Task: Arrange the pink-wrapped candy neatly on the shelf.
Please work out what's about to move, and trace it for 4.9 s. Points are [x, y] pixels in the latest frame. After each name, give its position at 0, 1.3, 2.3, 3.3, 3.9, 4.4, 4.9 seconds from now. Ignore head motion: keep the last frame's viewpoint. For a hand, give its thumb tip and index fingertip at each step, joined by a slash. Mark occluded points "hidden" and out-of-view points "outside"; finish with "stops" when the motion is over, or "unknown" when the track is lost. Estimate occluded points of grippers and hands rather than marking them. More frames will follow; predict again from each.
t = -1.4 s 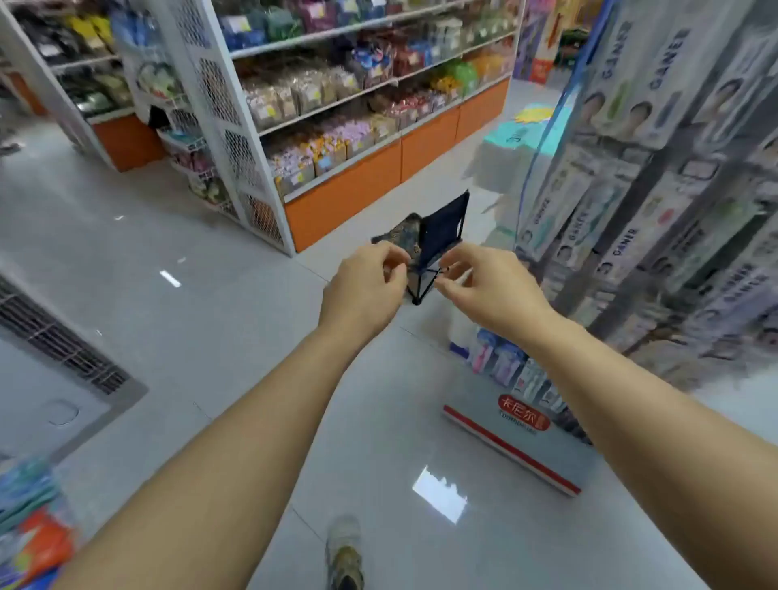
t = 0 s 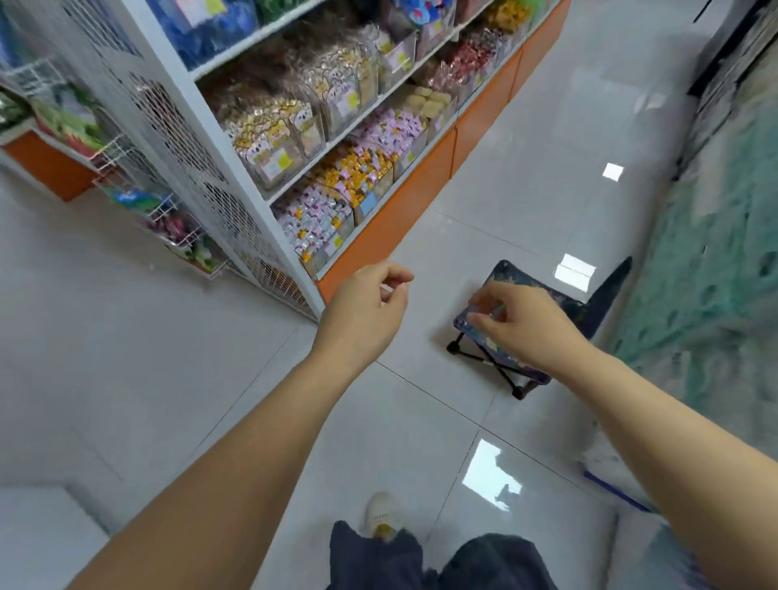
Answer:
pink-wrapped candy: hidden hidden hidden [375, 163] [380, 148] [403, 119] [425, 110]
left hand: [402, 282]/[414, 275] [450, 31]/[457, 32] [377, 106]/[377, 106] [375, 168]/[372, 173] [375, 171]/[369, 169] [381, 157]/[376, 153] [399, 144]/[396, 141]
right hand: [470, 310]/[468, 304] [472, 47]/[467, 48] [395, 97]/[396, 104] [380, 164]/[376, 158] [377, 141]/[376, 144] [406, 113]/[410, 113] [432, 103]/[432, 102]

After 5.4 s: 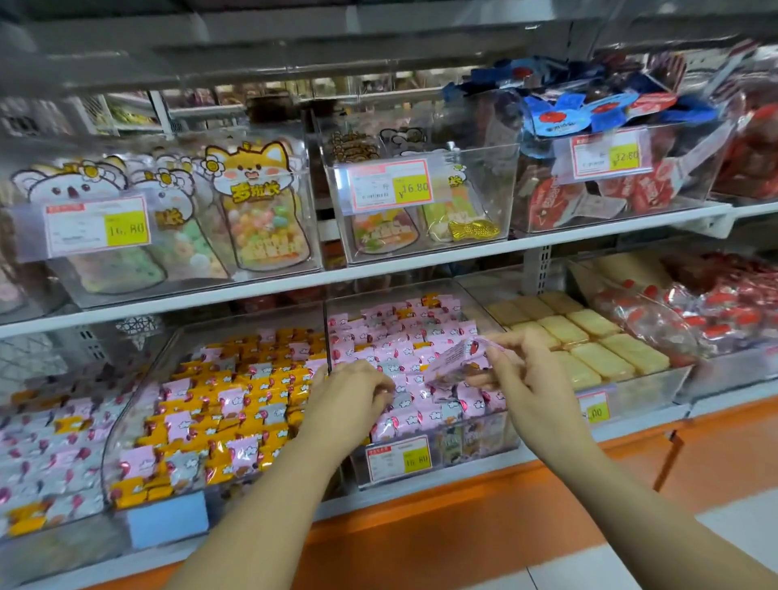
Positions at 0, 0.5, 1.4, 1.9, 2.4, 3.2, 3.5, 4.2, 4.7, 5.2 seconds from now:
pink-wrapped candy: [456, 359] [428, 357] [396, 359] [393, 384] hidden hidden hidden hidden hidden hidden
grey-wrapped candy: hidden hidden [326, 351] [283, 366] [260, 388] [254, 384] [197, 387] outside outside outside
yellow-wrapped candy: [27, 519] [27, 519] [27, 519] [27, 519] [27, 519] [27, 519] [27, 519] [27, 519] [27, 519] [3, 506]
left hand: [391, 383]/[395, 379] [372, 383]/[387, 396] [286, 324]/[296, 324] [231, 347]/[244, 348] [222, 363]/[232, 365] [201, 359]/[212, 355] [148, 386]/[147, 357] outside outside outside
right hand: [488, 347]/[483, 345] [441, 345]/[451, 339] [388, 350]/[397, 339] [383, 390]/[390, 369] [361, 390]/[367, 381] [260, 411]/[267, 377] [215, 408]/[216, 372] [1, 508]/[20, 493] [34, 489]/[17, 495] outside

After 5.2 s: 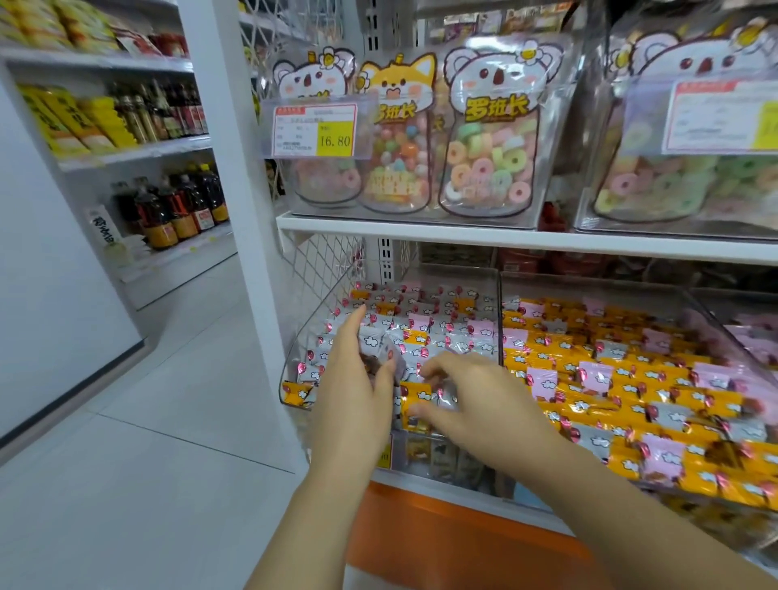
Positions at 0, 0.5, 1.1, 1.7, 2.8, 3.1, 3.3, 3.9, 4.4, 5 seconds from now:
grey-wrapped candy: [373, 348] [392, 359] [442, 396] hidden [459, 400] stops
yellow-wrapped candy: [417, 403] [424, 384] [550, 351] outside [768, 406] [765, 408] [765, 411] [736, 433] [703, 451] hidden
left hand: [394, 351]/[365, 297] [409, 376]/[399, 316] [469, 412]/[433, 335] [541, 379]/[539, 349] [670, 411]/[671, 401] [704, 449]/[700, 436] [703, 445]/[696, 432] [699, 444]/[692, 433] [697, 452]/[682, 448] [649, 440]/[653, 441]
right hand: [404, 394]/[410, 369] [415, 375]/[421, 363] [561, 374]/[576, 338] outside outside outside outside [742, 401]/[722, 365] [742, 470]/[715, 450] [718, 463]/[694, 449]

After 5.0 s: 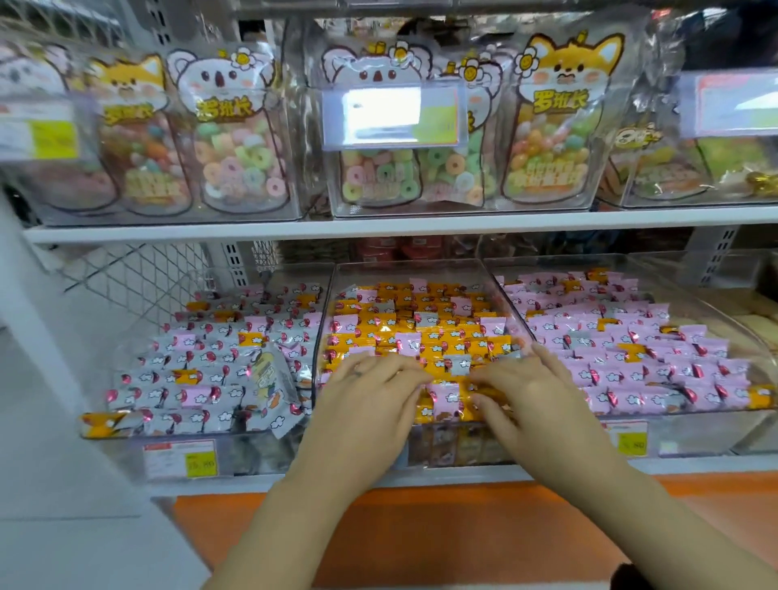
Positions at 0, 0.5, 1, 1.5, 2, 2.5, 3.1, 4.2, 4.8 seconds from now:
grey-wrapped candy: [276, 392] [269, 394] [273, 378] [251, 383] [248, 381] [236, 392] [247, 404] hidden hidden
pink-wrapped candy: [192, 397] [192, 397] [192, 397] [192, 397] [192, 397] [192, 397] [192, 397] [192, 397] [177, 381]
left hand: [415, 387]/[430, 387] [241, 392]/[261, 376] [246, 397]/[256, 397] [217, 401]/[220, 390] [211, 400]/[217, 408] [210, 397]/[219, 399] [232, 399]/[246, 379] [189, 400]/[178, 368] [190, 392]/[179, 364]
right hand: [470, 392]/[463, 386] [267, 426]/[270, 376] [280, 401]/[276, 373] [259, 378]/[242, 360] [238, 370]/[251, 346] [209, 379]/[216, 349] [269, 403]/[266, 382] [197, 384]/[206, 368] [183, 351]/[189, 361]

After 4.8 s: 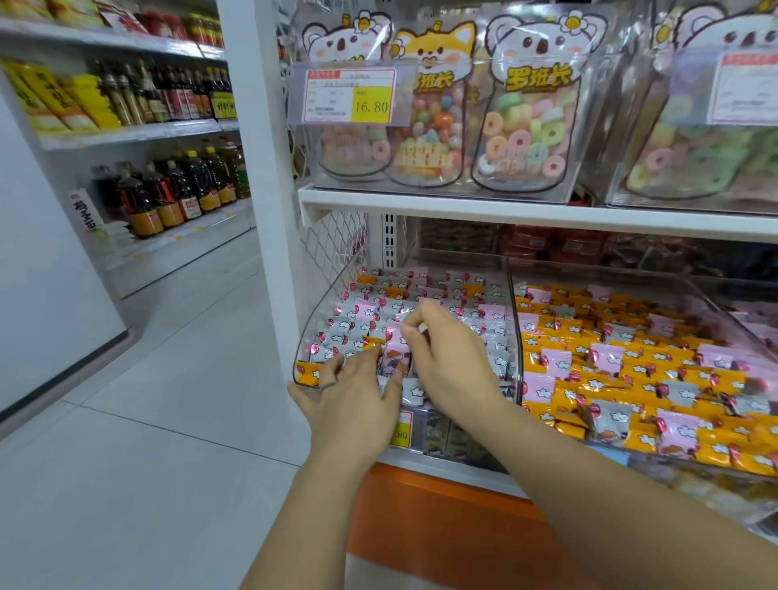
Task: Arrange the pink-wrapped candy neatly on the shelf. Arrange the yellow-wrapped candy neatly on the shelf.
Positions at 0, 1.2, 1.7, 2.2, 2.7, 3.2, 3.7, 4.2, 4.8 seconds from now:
pink-wrapped candy: [396, 348] [604, 360] outside outside outside outside outside outside outside
yellow-wrapped candy: outside outside outside outside outside outside outside outside [747, 380]
left hand: [392, 361]/[375, 332] [567, 377]/[574, 321] outside outside outside outside outside outside [700, 326]/[727, 320]
right hand: [402, 320]/[405, 331] [601, 374]/[614, 326] outside outside outside outside outside outside outside

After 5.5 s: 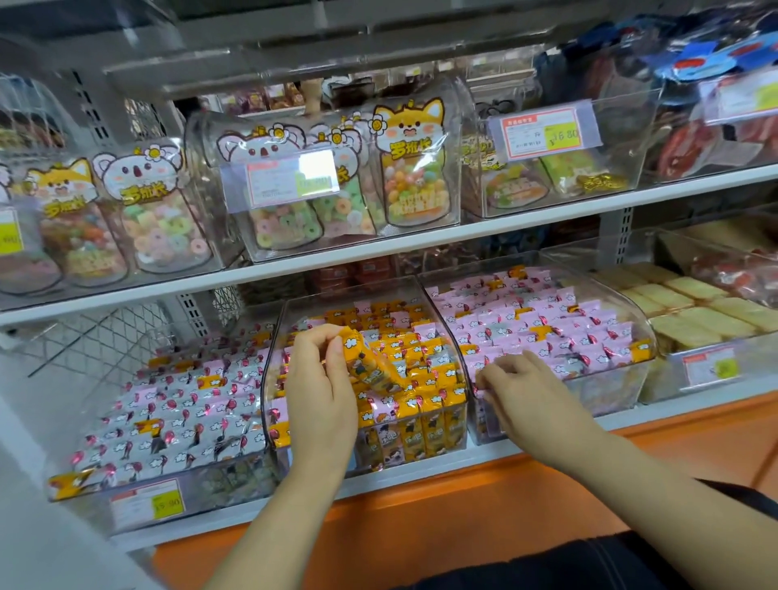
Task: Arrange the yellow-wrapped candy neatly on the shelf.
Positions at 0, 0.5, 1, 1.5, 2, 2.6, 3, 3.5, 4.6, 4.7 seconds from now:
yellow-wrapped candy: [371, 362] [312, 368] [311, 364] [336, 342] [353, 383] [353, 366] [330, 368] [325, 398] [331, 415] [327, 415]
grey-wrapped candy: hidden [330, 415] [330, 415] [330, 415] [307, 395] [292, 364] stops
left hand: [335, 338]/[348, 330] [261, 347]/[273, 339] [268, 350]/[277, 348] [339, 412]/[335, 383] [292, 359]/[294, 371] [304, 390]/[312, 385] [318, 417]/[317, 416] [310, 411]/[311, 416] stops
right hand: [490, 393]/[479, 382] [480, 392]/[471, 394] [316, 386]/[316, 323] [322, 358]/[326, 330] [339, 375]/[349, 353] [338, 358]/[346, 341] [323, 363]/[336, 335] [317, 421]/[318, 390] [327, 422]/[335, 429] [323, 402]/[329, 410]

